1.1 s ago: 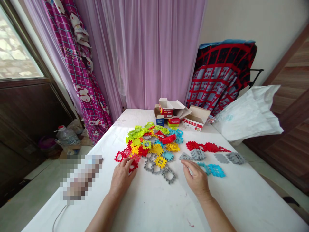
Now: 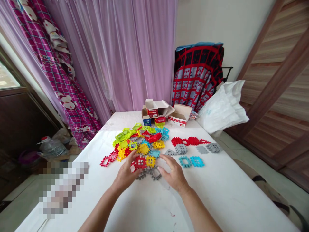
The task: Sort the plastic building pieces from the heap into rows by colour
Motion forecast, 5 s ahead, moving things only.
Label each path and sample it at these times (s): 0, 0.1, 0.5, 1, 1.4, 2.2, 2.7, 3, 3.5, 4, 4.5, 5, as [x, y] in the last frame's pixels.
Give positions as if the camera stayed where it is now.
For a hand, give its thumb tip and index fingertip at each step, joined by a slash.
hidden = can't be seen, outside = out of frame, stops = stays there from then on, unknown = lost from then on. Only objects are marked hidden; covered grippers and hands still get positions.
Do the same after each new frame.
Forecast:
red square window piece: [140, 163] [145, 164] [155, 165] [156, 158] [160, 158] [179, 136] [176, 138] stops
red curved roof piece: [154, 138] [154, 138] [154, 138] [154, 138] [154, 138] [154, 138] [154, 138] [154, 138] [153, 138] [152, 139] [171, 128] [175, 134]
left hand: [139, 168]/[137, 151] [144, 170]/[143, 151] [152, 171]/[154, 154] [154, 161]/[150, 162] [158, 165]/[156, 165] [143, 163]/[144, 156] [131, 156]/[131, 151] [130, 155]/[130, 150] [127, 154]/[126, 149] stops
right hand: [161, 167]/[159, 157] [156, 173]/[156, 157] [159, 172]/[156, 159] [168, 162]/[164, 158] [161, 163]/[160, 156] [176, 139]/[183, 135] [175, 140]/[181, 137] [175, 140]/[181, 137] [160, 141]/[157, 137] [156, 141]/[155, 138] [174, 130]/[172, 128] [181, 132]/[175, 129]

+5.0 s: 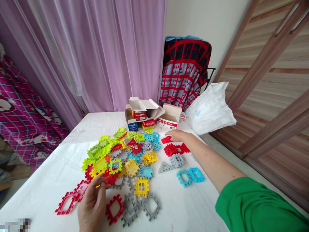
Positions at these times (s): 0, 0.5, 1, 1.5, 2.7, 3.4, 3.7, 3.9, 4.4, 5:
grey square window piece: [147, 147] [147, 147] [144, 148] [147, 162] [155, 162] [133, 193] [134, 196] [138, 200] [177, 157] [176, 159]
left hand: [104, 184]/[102, 176] [101, 182]/[103, 177] [85, 184]/[99, 183] [89, 183]/[102, 183] [105, 183]/[109, 189] [127, 193]/[125, 200] [127, 195]/[125, 203] [134, 202]/[131, 210] [128, 198]/[130, 198] [122, 194]/[124, 194]
right hand: [173, 138]/[166, 134] [163, 146]/[158, 146] [146, 152]/[141, 144] [144, 163]/[142, 160] [160, 162]/[158, 157] [138, 188]/[135, 178] [140, 208]/[133, 181] [143, 211]/[137, 190] [184, 162]/[176, 152] [184, 165]/[175, 153]

